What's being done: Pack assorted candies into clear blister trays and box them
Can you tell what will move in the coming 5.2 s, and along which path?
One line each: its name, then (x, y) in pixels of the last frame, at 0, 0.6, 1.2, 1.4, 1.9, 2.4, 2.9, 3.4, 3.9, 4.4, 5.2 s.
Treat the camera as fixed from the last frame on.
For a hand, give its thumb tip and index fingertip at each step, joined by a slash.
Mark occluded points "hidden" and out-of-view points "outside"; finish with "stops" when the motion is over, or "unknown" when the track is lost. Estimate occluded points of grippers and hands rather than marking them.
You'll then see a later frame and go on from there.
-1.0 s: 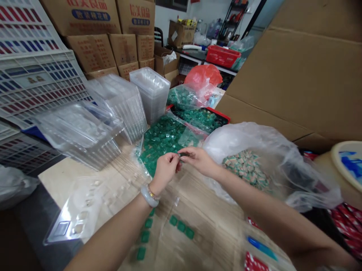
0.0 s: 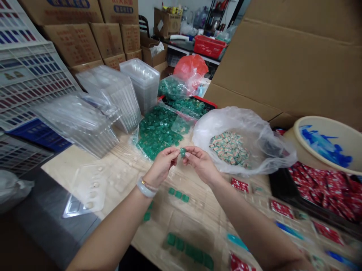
green square wrapped candy: (183, 153) (203, 169) (194, 202) stops
green square wrapped candy: hidden hidden hidden hidden hidden hidden (181, 153) (207, 177) (203, 206) (198, 201) (200, 201)
green square wrapped candy: hidden hidden hidden hidden hidden hidden (173, 152) (171, 155) (174, 165) stops
left hand: (181, 151)/(179, 155) (188, 173)/(186, 178) (187, 200)/(187, 205) (188, 198)/(189, 202) (171, 157)/(168, 165) (169, 147)/(167, 146) (175, 156)/(176, 149) (171, 158)/(174, 153) (173, 166)/(172, 161) (174, 162)/(175, 160) (174, 162)/(174, 161)
right hand: (185, 154)/(185, 151) (205, 172)/(204, 174) (193, 208)/(192, 200) (198, 212)/(197, 200) (196, 172)/(187, 168) (178, 147)/(174, 146) (183, 155)/(182, 149) (207, 182)/(207, 177) (204, 211)/(199, 208) (199, 205)/(193, 202) (201, 205)/(199, 203)

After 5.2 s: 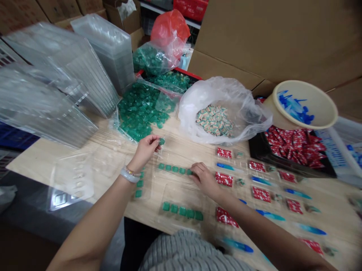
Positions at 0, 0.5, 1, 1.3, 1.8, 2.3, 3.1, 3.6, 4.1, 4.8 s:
green square wrapped candy: (161, 142) (161, 141) (153, 130) (145, 122) (145, 128) (140, 129) (143, 131) (145, 133) (152, 132) (145, 129)
left hand: (161, 141)/(161, 140) (161, 140)/(160, 142) (149, 125)/(150, 129) (150, 123)/(150, 120) (152, 126)/(150, 121) (141, 125)/(141, 120) (152, 134)/(149, 122) (153, 138)/(147, 119) (149, 122)/(155, 125) (150, 124)/(151, 128)
right hand: (190, 176)/(189, 175) (185, 168)/(184, 158) (155, 128)/(159, 129) (156, 127)/(161, 128) (151, 126)/(156, 126) (161, 122)/(160, 118) (158, 126)/(156, 126) (149, 132)/(145, 135) (151, 126)/(153, 130) (174, 90)/(169, 90)

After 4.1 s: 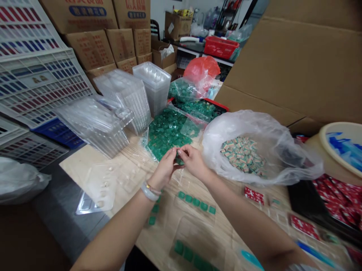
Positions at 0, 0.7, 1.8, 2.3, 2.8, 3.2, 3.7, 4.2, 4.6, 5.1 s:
green square wrapped candy: (178, 157) (172, 154) (134, 183) (146, 160) (146, 161) (152, 156) (150, 158) (149, 160) stops
green square wrapped candy: hidden hidden hidden hidden hidden hidden (127, 167) (134, 168) (141, 171) (142, 178)
left hand: (178, 148)/(182, 151) (178, 150)/(177, 153) (134, 185)/(136, 184) (126, 178)/(134, 175) (130, 172)/(135, 165) (139, 162)/(140, 165) (125, 157)/(126, 158) (122, 166)/(126, 163) (139, 173)/(140, 169) (141, 180)/(142, 180)
right hand: (178, 151)/(179, 155) (204, 120)/(199, 119) (157, 166)/(155, 168) (141, 165)/(141, 164) (144, 165)/(146, 161) (144, 164)/(144, 160) (136, 170)/(131, 162) (133, 175)/(136, 174) (140, 171)/(143, 174) (145, 181)/(139, 178)

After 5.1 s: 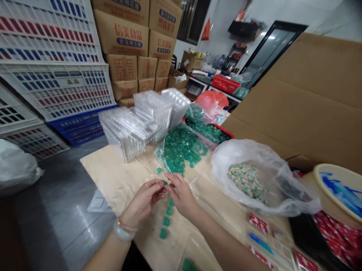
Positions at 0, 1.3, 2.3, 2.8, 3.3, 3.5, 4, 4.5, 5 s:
green square wrapped candy: (165, 183) (156, 173) (158, 176) stops
green square wrapped candy: hidden hidden hidden hidden hidden hidden hidden (186, 146) (151, 173)
green square wrapped candy: hidden hidden hidden hidden hidden hidden hidden (180, 149) (145, 181)
left hand: (165, 185)/(164, 185) (149, 183)/(151, 180) (139, 187)/(136, 192) (184, 199)/(183, 196) (187, 177)/(185, 172) (183, 148)/(182, 147) (182, 140)/(184, 138) (189, 149)/(188, 147) (151, 173)/(152, 172)
right hand: (167, 186)/(161, 183) (158, 175)/(155, 173) (194, 196)/(179, 201) unknown

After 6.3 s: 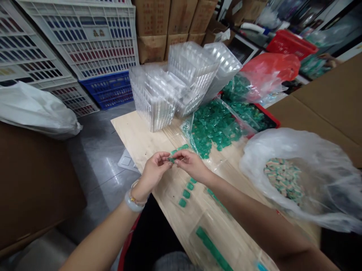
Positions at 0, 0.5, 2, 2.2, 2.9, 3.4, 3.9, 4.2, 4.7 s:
green square wrapped candy: (171, 160) (174, 167) (168, 166) stops
green square wrapped candy: hidden hidden hidden hidden (200, 123) (153, 169) (162, 170) (163, 171) (152, 151)
left hand: (174, 162)/(170, 155) (171, 168)/(170, 159) (209, 116)/(210, 115) (207, 119)/(207, 122) (203, 124)/(206, 120) (154, 168)/(157, 164) (157, 176)/(165, 170) (157, 177)/(164, 172) (147, 151)/(151, 149)
right hand: (174, 161)/(172, 157) (174, 173)/(169, 169) (219, 114)/(214, 112) (225, 118)/(223, 115) (210, 125)/(205, 123) (200, 138)/(195, 135) (167, 172)/(164, 168) (165, 173)/(165, 169) (151, 148)/(151, 147)

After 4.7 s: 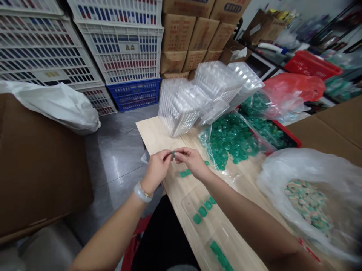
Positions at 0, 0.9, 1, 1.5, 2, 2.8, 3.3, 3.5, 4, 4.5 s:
green square wrapped candy: (173, 155) (171, 143) (171, 143) (171, 143) (171, 143) (171, 143) (171, 143) (171, 143) (171, 143) hidden
green square wrapped candy: hidden hidden hidden hidden hidden hidden (239, 140) (237, 143) (182, 153) (168, 150)
green square wrapped candy: hidden hidden hidden hidden hidden (227, 134) (225, 138) (225, 140) (178, 158) (154, 150)
left hand: (170, 155)/(173, 153) (170, 161)/(171, 162) (171, 161)/(171, 162) (224, 157)/(226, 158) (233, 121)/(233, 121) (226, 137)/(228, 131) (232, 139)/(230, 136) (231, 141)/(231, 140) (183, 158)/(182, 155) (161, 150)/(161, 147)
right hand: (175, 153)/(173, 151) (180, 158)/(178, 154) (181, 162)/(179, 158) (224, 156)/(217, 156) (310, 121)/(307, 119) (235, 128)/(233, 126) (242, 140)/(238, 134) (240, 145)/(238, 140) (185, 157)/(181, 153) (169, 151)/(166, 150)

